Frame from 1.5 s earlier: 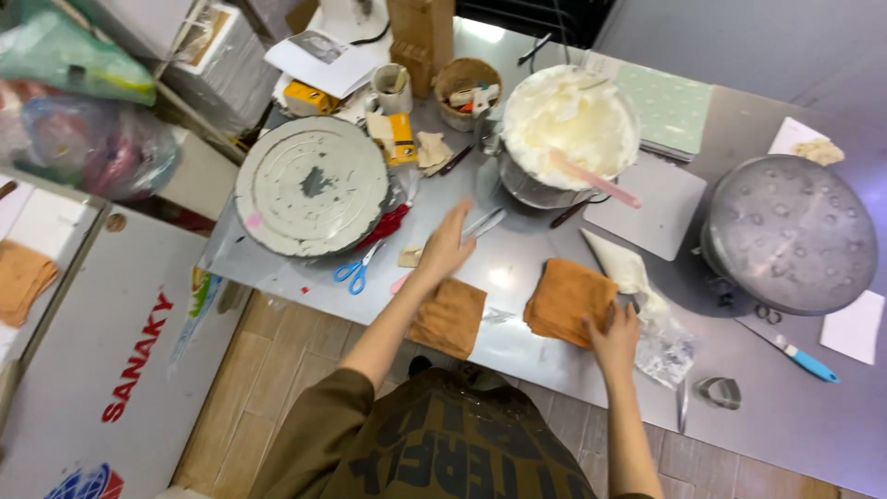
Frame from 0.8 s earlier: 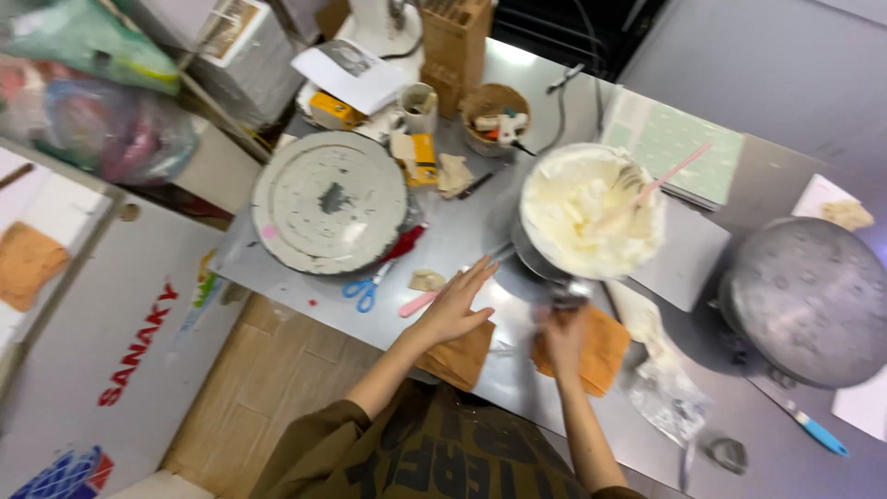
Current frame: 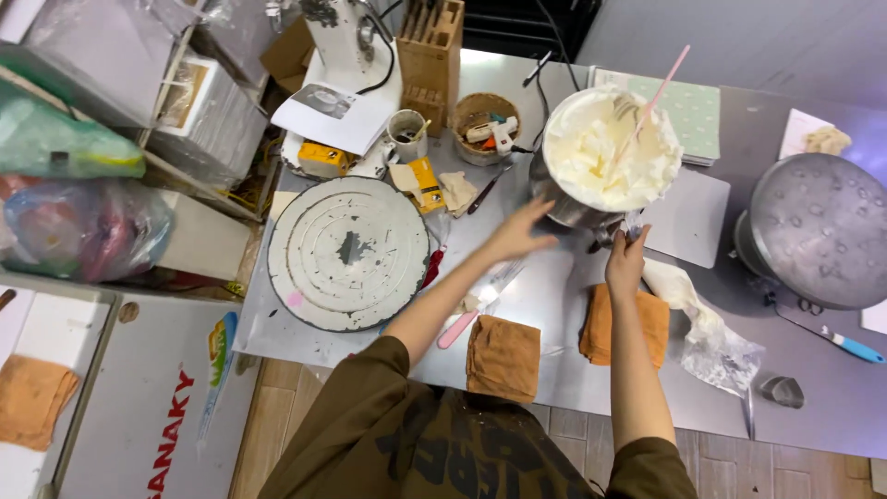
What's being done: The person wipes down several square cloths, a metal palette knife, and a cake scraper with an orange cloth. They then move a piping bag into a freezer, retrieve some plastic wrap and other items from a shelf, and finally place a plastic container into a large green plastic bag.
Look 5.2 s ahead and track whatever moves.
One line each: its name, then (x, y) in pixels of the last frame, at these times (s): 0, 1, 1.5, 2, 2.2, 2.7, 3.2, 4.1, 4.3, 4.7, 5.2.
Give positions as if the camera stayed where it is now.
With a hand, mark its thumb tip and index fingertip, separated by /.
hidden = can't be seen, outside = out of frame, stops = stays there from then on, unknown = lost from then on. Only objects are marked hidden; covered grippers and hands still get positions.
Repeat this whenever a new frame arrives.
steel mixing bowl of cream: (607, 159) (622, 148) stops
wide palette knife with dark handle: (485, 191) (485, 191) (500, 216) (567, 324) (652, 390) (656, 355) (629, 340) (661, 337) (643, 346) (777, 344) (821, 253)
orange wiping cloth: (625, 326) (625, 326) (625, 326) (625, 326) (625, 326) (649, 336) (639, 325) stops
left hand: (557, 240)/(547, 195) (509, 117)/(509, 119) (504, 229)/(499, 222) (556, 341)/(555, 332) (595, 362)/(597, 351) (624, 331)/(631, 324) (632, 330)/(620, 313) (634, 328)/(635, 317) (637, 327)/(637, 321) (631, 331)/(631, 317) (628, 348)/(622, 322)
right hand: (617, 234)/(648, 224) (590, 316)/(597, 302) (548, 316)/(549, 301) (576, 357)/(579, 338) (648, 408)/(644, 397) (667, 385)/(654, 384) (647, 366)/(639, 370) (684, 371)/(686, 368) (664, 378)/(673, 375) (792, 355)/(798, 351) (776, 262)/(802, 249)

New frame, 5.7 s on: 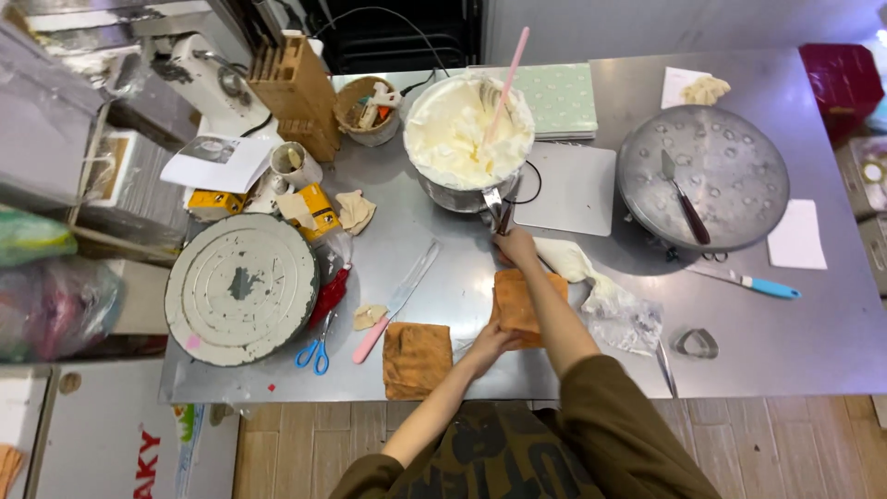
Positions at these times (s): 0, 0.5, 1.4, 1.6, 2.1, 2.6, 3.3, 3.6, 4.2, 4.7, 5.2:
narrow palette knife with wooden handle: (506, 218) (515, 284) (540, 255) (591, 228) (544, 301) (560, 302) (674, 299) (734, 190) (724, 197) stops
orange wiping cloth: (524, 305) (528, 304) (535, 310) (538, 304) (541, 305) (543, 308) (537, 303) (539, 304) (533, 308) (537, 300) (540, 301)
blue-handled icing spatula: (746, 281) (746, 281) (746, 281) (746, 281) (746, 281) (746, 281) (746, 281) (746, 281) (727, 275) (531, 291) (551, 328)
left hand: (515, 324)/(523, 315) (525, 317)/(528, 315) (538, 292)/(544, 289) (534, 300)/(539, 298) (545, 304)/(540, 301) (547, 310)/(541, 294) (515, 304)/(503, 290) (505, 311)/(507, 314) (512, 327)/(512, 314) (531, 308)/(529, 297) (527, 283)/(527, 279)
right hand: (492, 238)/(501, 245) (528, 316)/(542, 315) (547, 260)/(533, 264) (591, 224)/(574, 239) (556, 318)/(548, 311) (561, 320)/(562, 315) (651, 304)/(649, 295) (712, 195)/(721, 186) (767, 295)/(769, 281) (571, 320)/(563, 331) (580, 354)/(578, 370)

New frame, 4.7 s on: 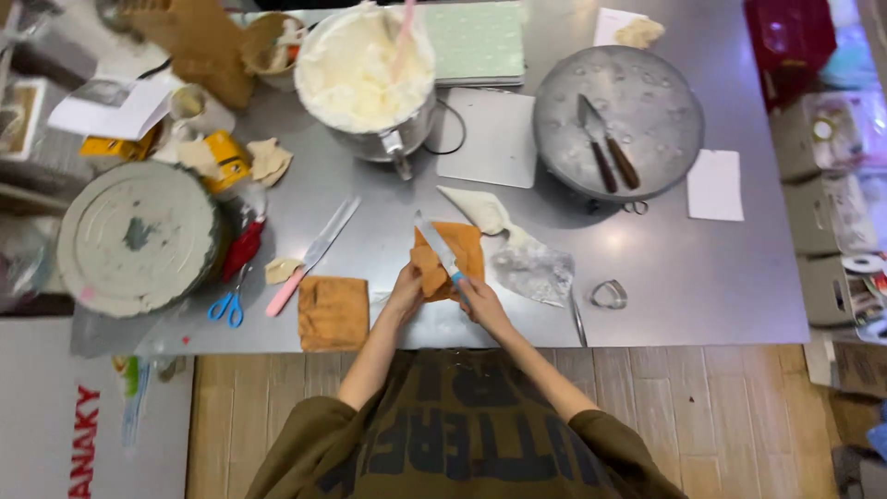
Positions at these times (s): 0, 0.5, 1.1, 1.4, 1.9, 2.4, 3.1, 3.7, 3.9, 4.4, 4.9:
orange wiping cloth: (441, 262) (439, 262) (418, 229) (455, 297) (494, 371) (453, 297) (468, 318) (461, 268) (469, 280) (450, 289) (419, 292)
blue-handled icing spatula: (442, 254) (453, 293) (526, 250) (466, 243) (544, 269) (536, 264) (615, 255) (475, 227) (492, 230) (458, 272) (459, 328)
left hand: (434, 270)/(436, 259) (425, 245)/(427, 240) (434, 257)/(437, 230) (471, 288)/(467, 264) (521, 351)/(529, 337) (493, 317)/(498, 301) (513, 342)/(505, 335) (472, 274)/(475, 260) (479, 286)/(479, 261) (476, 299)/(476, 290) (440, 294)/(439, 287)
right hand: (466, 281)/(461, 293) (466, 314)/(467, 329) (533, 298)/(508, 298) (493, 316)/(496, 307) (543, 283)/(516, 300) (542, 254)/(516, 262) (652, 231)/(612, 231) (495, 306)/(506, 285) (499, 305)/(498, 284) (483, 322)/(484, 319) (471, 385)/(482, 392)

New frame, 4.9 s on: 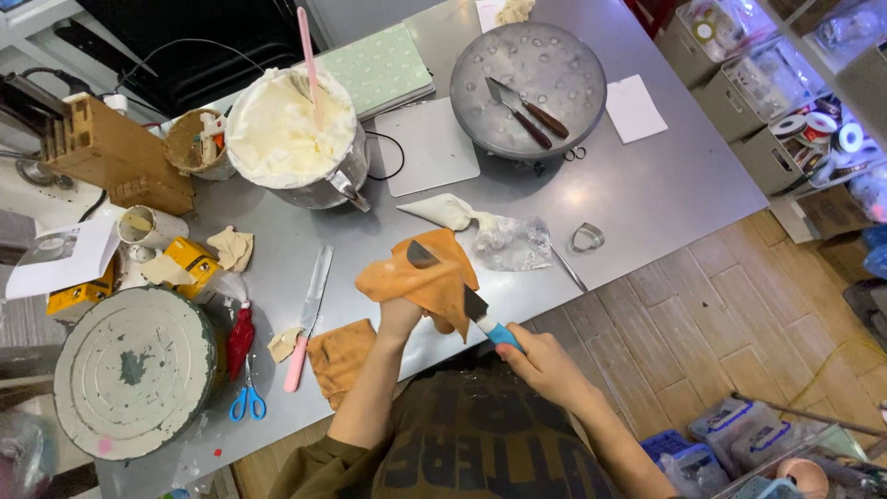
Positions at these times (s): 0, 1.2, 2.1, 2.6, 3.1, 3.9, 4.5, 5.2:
orange wiping cloth: (421, 281) (430, 259) (445, 235) (437, 231) (447, 291) (375, 342) (281, 362) (284, 359)
blue-handled icing spatula: (468, 301) (521, 102) stops
grey metal cake turntable: (528, 90) (538, 89) (518, 74) stops
crumpled beige tissue: (514, 10) (514, 10) (535, 0) (600, 117) (520, 166) (396, 243) (346, 253) (264, 252)
left hand: (440, 277)/(438, 270) (447, 251)/(433, 241) (462, 228)/(443, 222) (460, 230)/(438, 220) (480, 292)/(455, 276) (408, 339)/(379, 326) (317, 365)/(289, 349) (306, 359)/(290, 340)
right hand: (498, 345)/(509, 350) (575, 134)/(578, 134) outside/(521, 21) (614, 103)/(622, 101) (511, 174)/(506, 147) (405, 230)/(392, 224) (352, 261)/(344, 252) (389, 230)/(382, 232)

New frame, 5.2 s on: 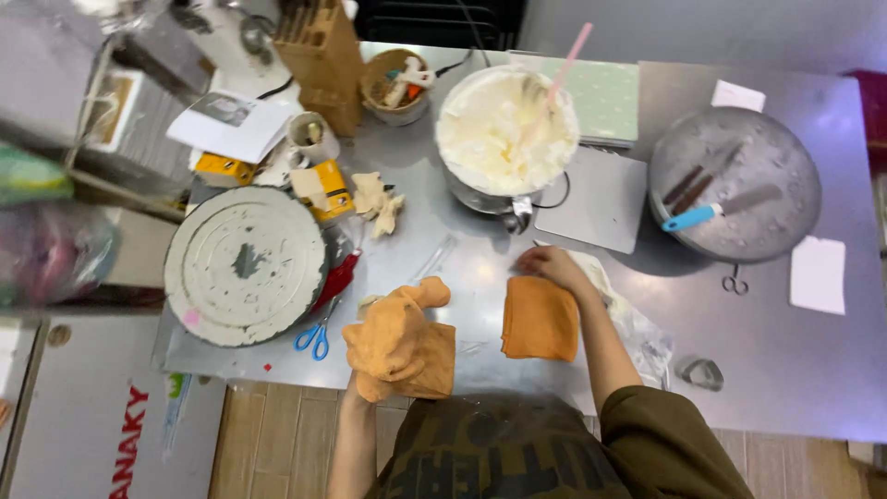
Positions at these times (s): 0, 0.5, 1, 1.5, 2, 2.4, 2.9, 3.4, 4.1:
orange wiping cloth: (392, 337) (426, 328) (464, 319) (579, 242) (659, 254) (637, 290) (605, 250) (508, 327) (524, 349)
square white board: (592, 198) (591, 198) (577, 279) (684, 347) (726, 374) outside (796, 346) (793, 187) (767, 186)
small metal scissors: (735, 280) (735, 280) (735, 280) (735, 280) (735, 280) hidden hidden hidden (782, 273)
left hand: (412, 349)/(402, 321) (443, 338)/(440, 312) (486, 332)/(486, 309) (620, 299)/(629, 279) (689, 309)/(703, 282) (658, 305)/(662, 289) (633, 270)/(626, 250) (516, 333)/(505, 316) (529, 360)/(521, 349)
right hand: (528, 262)/(518, 259) (601, 235)/(648, 241) (582, 329)/(581, 314) (648, 458)/(651, 436) (684, 438)/(681, 423) (838, 472)/(855, 455) (819, 442)/(799, 419) (824, 235)/(808, 226) (765, 273)/(761, 278)

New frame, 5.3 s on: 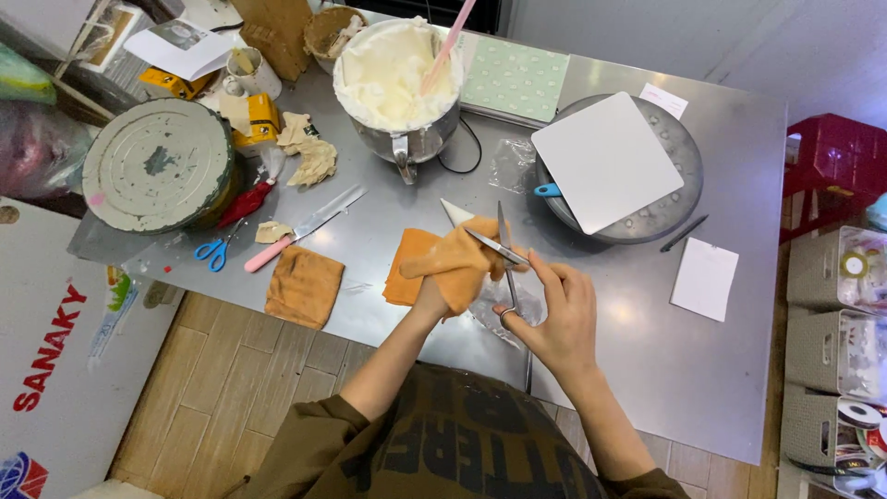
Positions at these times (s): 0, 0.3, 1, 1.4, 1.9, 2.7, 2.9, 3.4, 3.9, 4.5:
orange wiping cloth: (456, 261) (450, 256) (386, 234) (388, 270) (377, 259) (487, 259) (469, 246) (499, 268) (495, 253) (414, 260)
small metal scissors: (509, 258) (508, 261) (610, 275) (659, 174) stops
long metal spoon: (528, 369) (528, 369) (528, 369) (528, 369) (528, 369) (534, 294) (531, 296) (549, 288) (588, 264) (686, 186)
left hand: (479, 259)/(479, 253) (471, 244)/(472, 239) (388, 213)/(400, 218) (374, 245)/(375, 235) (375, 240)/(378, 232) (509, 281)/(503, 240) (507, 265)/(496, 228) (504, 275)/(518, 258) (519, 281)/(530, 249) (435, 254)/(442, 240)
right hand: (500, 310)/(533, 257) (511, 306)/(540, 260) (613, 299)/(617, 279) (631, 195)/(651, 193) (553, 311)/(564, 315) (549, 310)/(542, 347) (545, 309)/(546, 344) (552, 307)/(570, 328) (609, 283)/(592, 301) (668, 202)/(680, 199)

